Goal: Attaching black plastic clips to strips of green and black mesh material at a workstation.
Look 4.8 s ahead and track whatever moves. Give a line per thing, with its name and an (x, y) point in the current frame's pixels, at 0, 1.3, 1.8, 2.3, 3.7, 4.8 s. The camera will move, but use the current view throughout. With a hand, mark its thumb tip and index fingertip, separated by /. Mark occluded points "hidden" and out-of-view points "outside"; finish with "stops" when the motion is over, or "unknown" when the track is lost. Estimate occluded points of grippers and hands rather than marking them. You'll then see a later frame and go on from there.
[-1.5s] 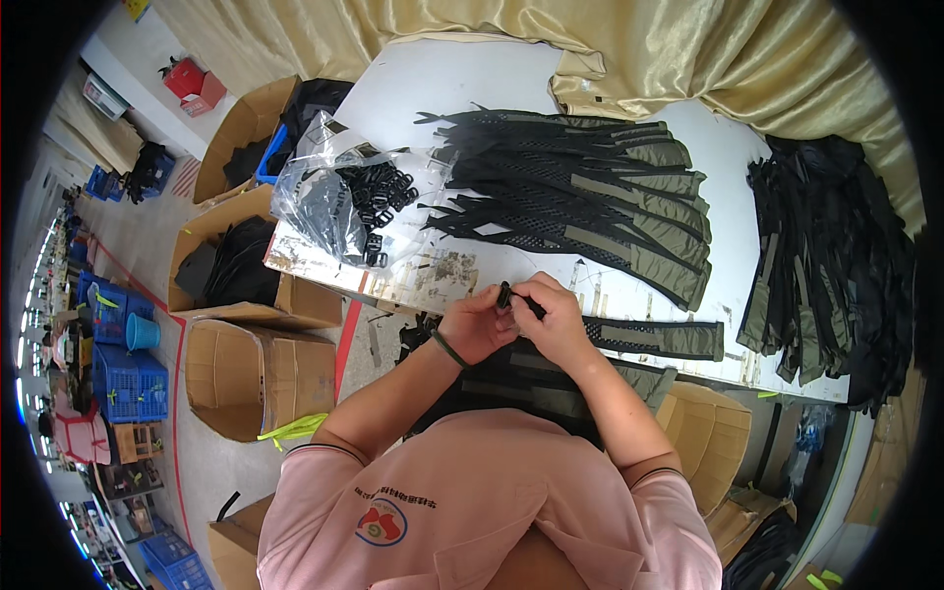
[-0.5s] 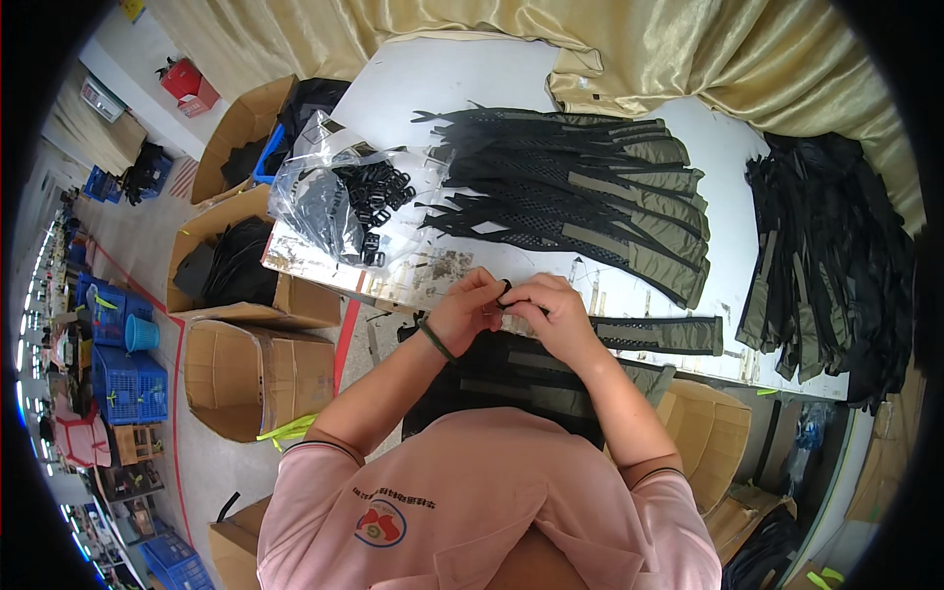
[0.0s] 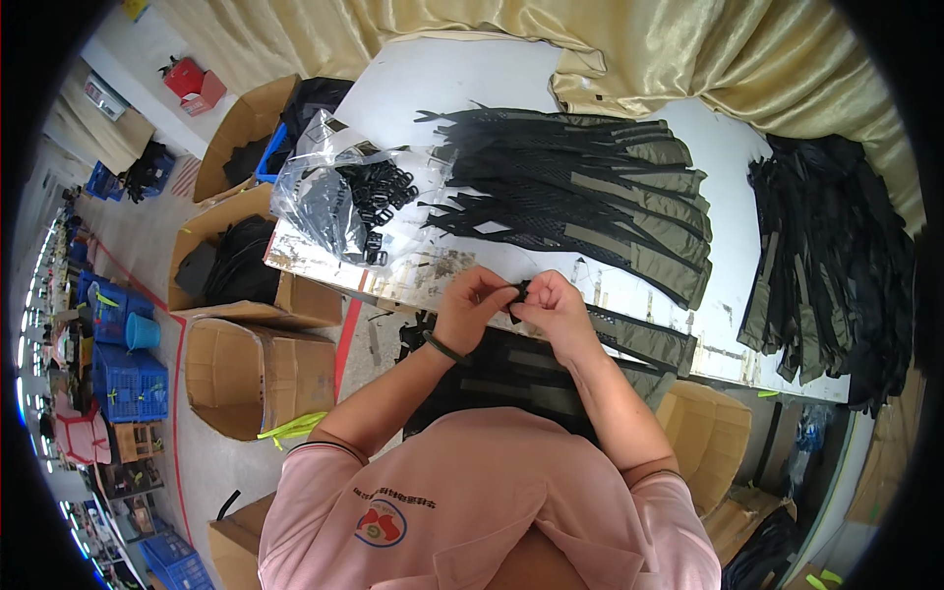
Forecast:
green and black mesh strip: (612, 330) (641, 340) (557, 365) (546, 367) hidden hidden
green and black mesh strip: hidden hidden (583, 246) (587, 264) (609, 306) (624, 308)
black plastic clip: (516, 296) (525, 327) (432, 336) hidden hidden hidden
black plastic clip: hidden hidden hidden hidden (398, 195) (484, 281)
left hand: (510, 293)/(507, 293) (521, 335)/(522, 324) (443, 352)/(438, 331) (516, 264)/(516, 263) (403, 205)/(393, 191) (470, 275)/(474, 277)
right hand: (518, 311)/(531, 297) (531, 310)/(525, 314) (597, 263)/(603, 243) (597, 285)/(611, 267) (495, 310)/(493, 306) (525, 298)/(518, 290)

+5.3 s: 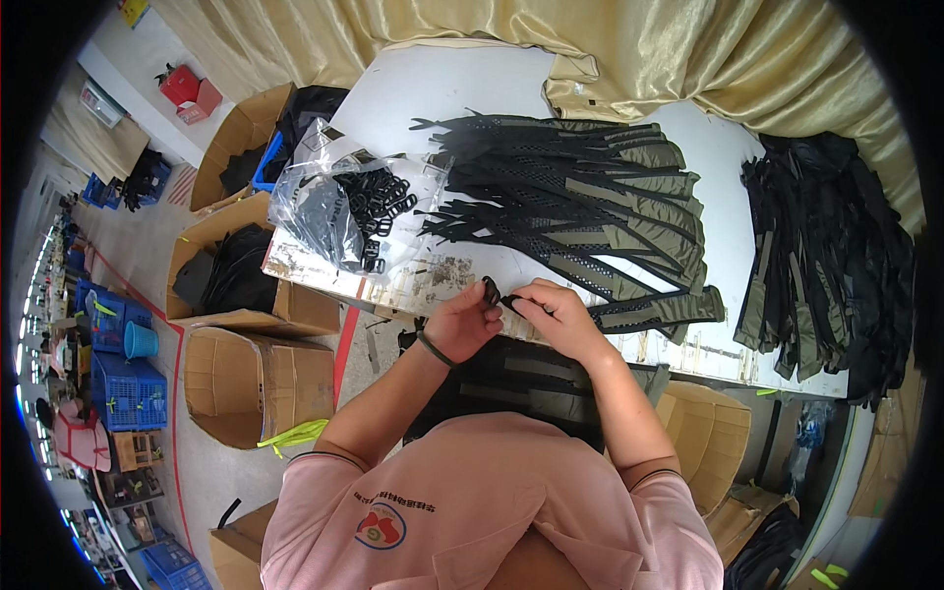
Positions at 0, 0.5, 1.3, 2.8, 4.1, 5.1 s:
green and black mesh strip: (619, 313) (620, 314) (618, 312) (600, 363) (592, 372) hidden
black plastic clip: (490, 291) (506, 299) (510, 299) (524, 301) (519, 334) hidden
left hand: (478, 284)/(487, 289) (497, 287)/(507, 295) (503, 287)/(511, 294) (516, 299)/(511, 297) (523, 349)/(525, 335) (397, 239)/(395, 235)
right hand: (523, 307)/(517, 300) (521, 313)/(514, 308) (528, 307)/(529, 298) (520, 316)/(538, 302) (529, 325)/(529, 327) (465, 213)/(470, 209)

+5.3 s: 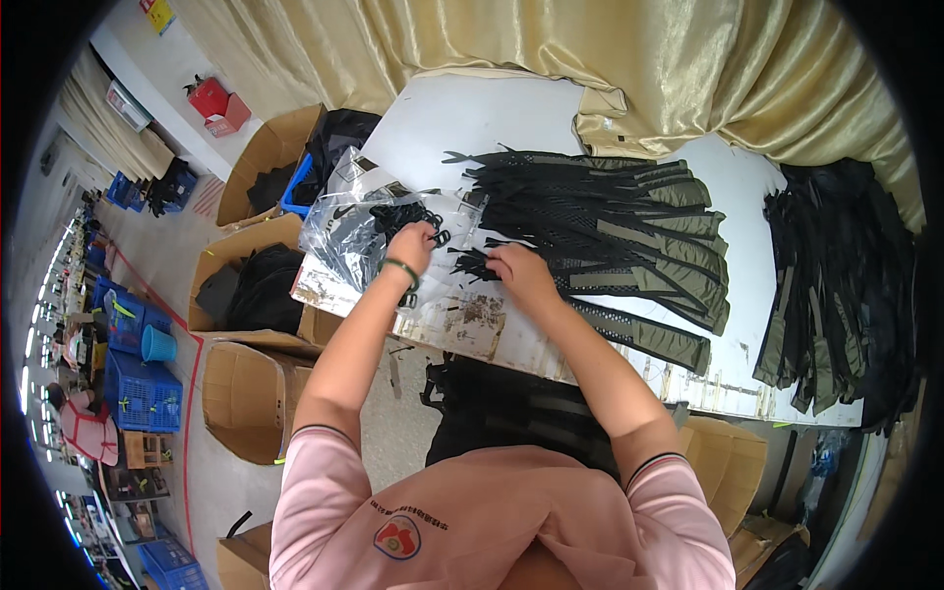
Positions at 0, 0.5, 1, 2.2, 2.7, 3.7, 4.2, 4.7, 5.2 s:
green and black mesh strip: (605, 320) (622, 336) (635, 350) (637, 353) (636, 353) (627, 347) (629, 348) (568, 414) (576, 414)
black plastic clip: hidden (441, 242) (482, 316) (511, 333) (516, 331) (539, 333) (546, 348) (436, 386) hidden
left hand: (431, 243)/(430, 233) (439, 246)/(439, 241) (471, 312)/(477, 314) (502, 324)/(515, 327) (506, 325)/(522, 329) (528, 332)/(525, 328) (545, 363)/(542, 334) (455, 390)/(446, 371) (481, 306)/(492, 319)
right hand: (496, 265)/(494, 260) (513, 305)/(510, 293) (523, 327)/(516, 320) (524, 344)/(519, 341) (529, 342)/(526, 334) (537, 345)/(551, 332) (546, 326)/(544, 330) (637, 254)/(640, 248) (637, 258)/(635, 249)

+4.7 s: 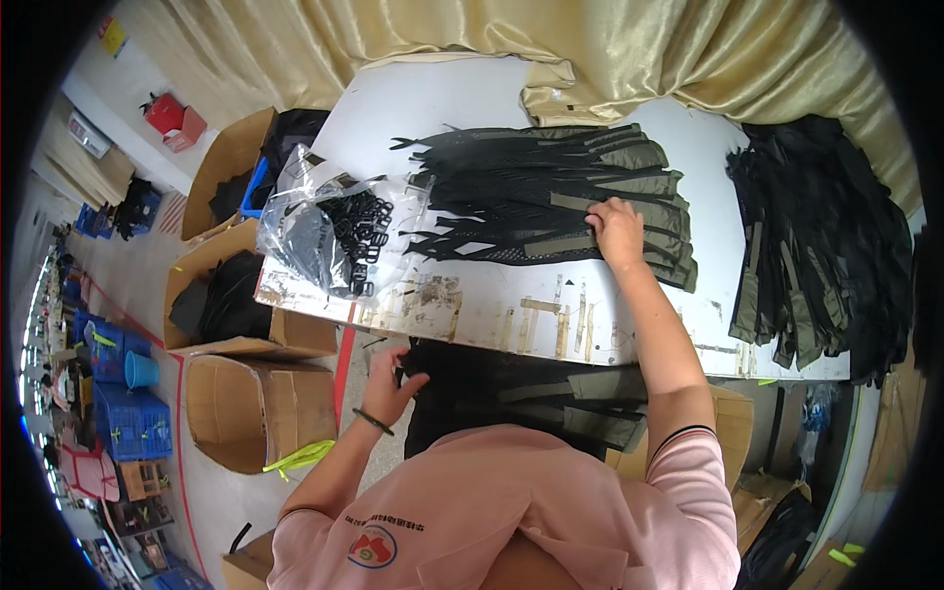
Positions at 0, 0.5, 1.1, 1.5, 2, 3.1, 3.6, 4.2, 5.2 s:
green and black mesh strip: (583, 206) (575, 214) (575, 347) (613, 324) (609, 320) (604, 334) (609, 340) stops
black plastic clip: hidden hidden hidden hidden hidden (364, 237) (477, 311) (492, 318) (497, 320)
left hand: (421, 374)/(410, 356) (435, 286)/(448, 298) (492, 267)/(504, 268) (477, 295)/(474, 295) (483, 325)/(486, 299) (379, 259)/(371, 247) (470, 311)/(477, 301) (483, 313)/(497, 307) (488, 318)/(502, 307)
right hand: (593, 220)/(596, 214) (594, 224)/(591, 215) (608, 366)/(601, 363) (644, 333)/(638, 330) (518, 312)/(516, 306) (490, 328)/(487, 322) (506, 319)/(500, 321) (505, 332)/(501, 329) (509, 325)/(507, 319)

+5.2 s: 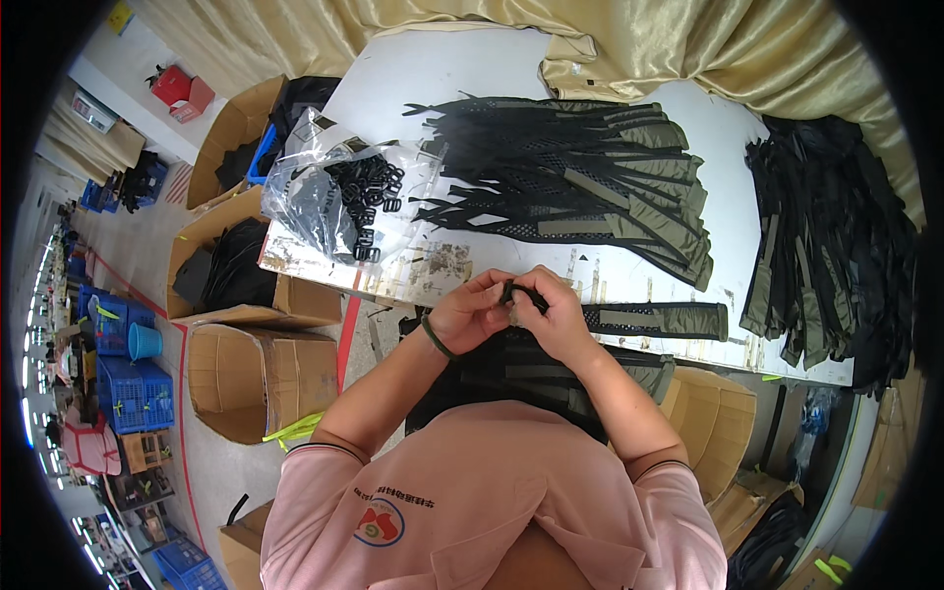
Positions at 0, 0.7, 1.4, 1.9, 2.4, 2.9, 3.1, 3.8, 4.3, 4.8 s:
green and black mesh strip: (625, 319) (626, 320) (628, 319) (621, 315) (618, 309) (619, 312) (620, 312) (621, 316) (589, 341) (550, 365)
green and black mesh strip: hidden hidden hidden hidden hidden hidden hidden hidden (602, 189) (601, 239)
black plastic clip: (507, 292) (508, 294) (508, 295) (513, 290) (525, 299) (524, 309) (521, 312) (512, 310) (481, 345) hidden
left hand: (498, 289)/(514, 278) (498, 288)/(510, 277) (502, 288)/(510, 281) (511, 277)/(509, 278) (517, 302)/(515, 294) (517, 318)/(518, 299) (515, 320)/(519, 306) (515, 332)/(513, 304) (489, 366)/(486, 343) (504, 291)/(513, 291)
right hand: (520, 298)/(518, 292) (519, 307)/(513, 301) (521, 303)/(519, 292) (524, 308)/(525, 295) (525, 312)/(541, 295) (532, 296)/(529, 291) (532, 296)/(522, 297) (530, 311)/(520, 287) (542, 283)/(540, 279) (613, 260)/(603, 251)

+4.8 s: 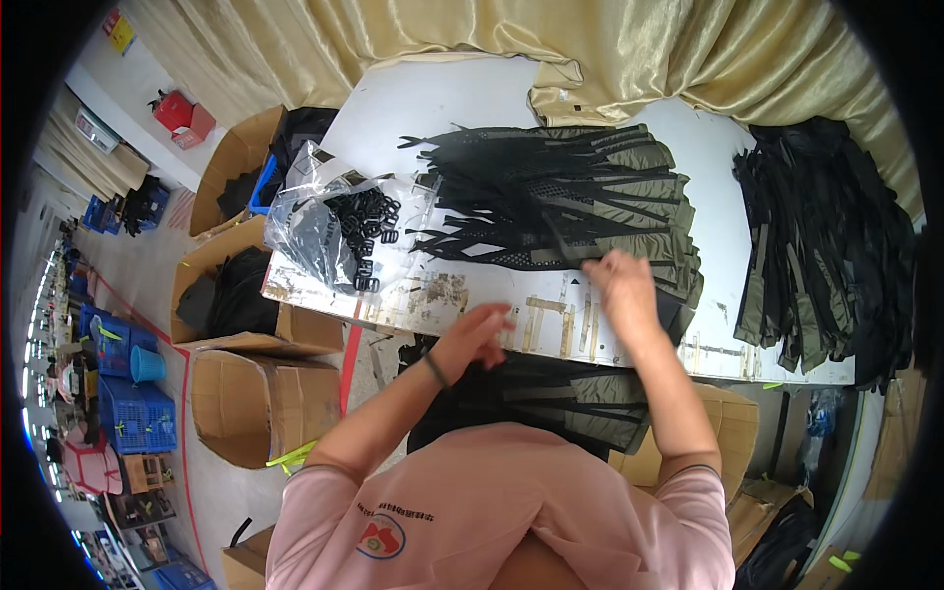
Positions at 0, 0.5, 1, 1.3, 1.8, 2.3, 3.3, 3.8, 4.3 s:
green and black mesh strip: (590, 263) (578, 369) (596, 325) (599, 330) (600, 332) (606, 330) (605, 339) (616, 342) (616, 340)
black plastic clip: hidden hidden hidden hidden hidden (384, 254) (449, 282) (492, 305) (501, 300)
left hand: (498, 317)/(508, 317) (516, 271)/(512, 272) (473, 316)/(478, 297) (470, 328)/(471, 311) (390, 221)/(375, 194) (393, 272)/(390, 248) (454, 286)/(450, 267) (488, 312)/(488, 296) (491, 313)/(491, 301)
right hand: (604, 283)/(593, 274) (603, 391)/(596, 387) (586, 329)/(581, 309) (486, 319)/(481, 311) (487, 335)/(486, 330) (490, 329)/(487, 323) (486, 312)/(481, 315) (507, 312)/(501, 316) (512, 307)/(505, 309)

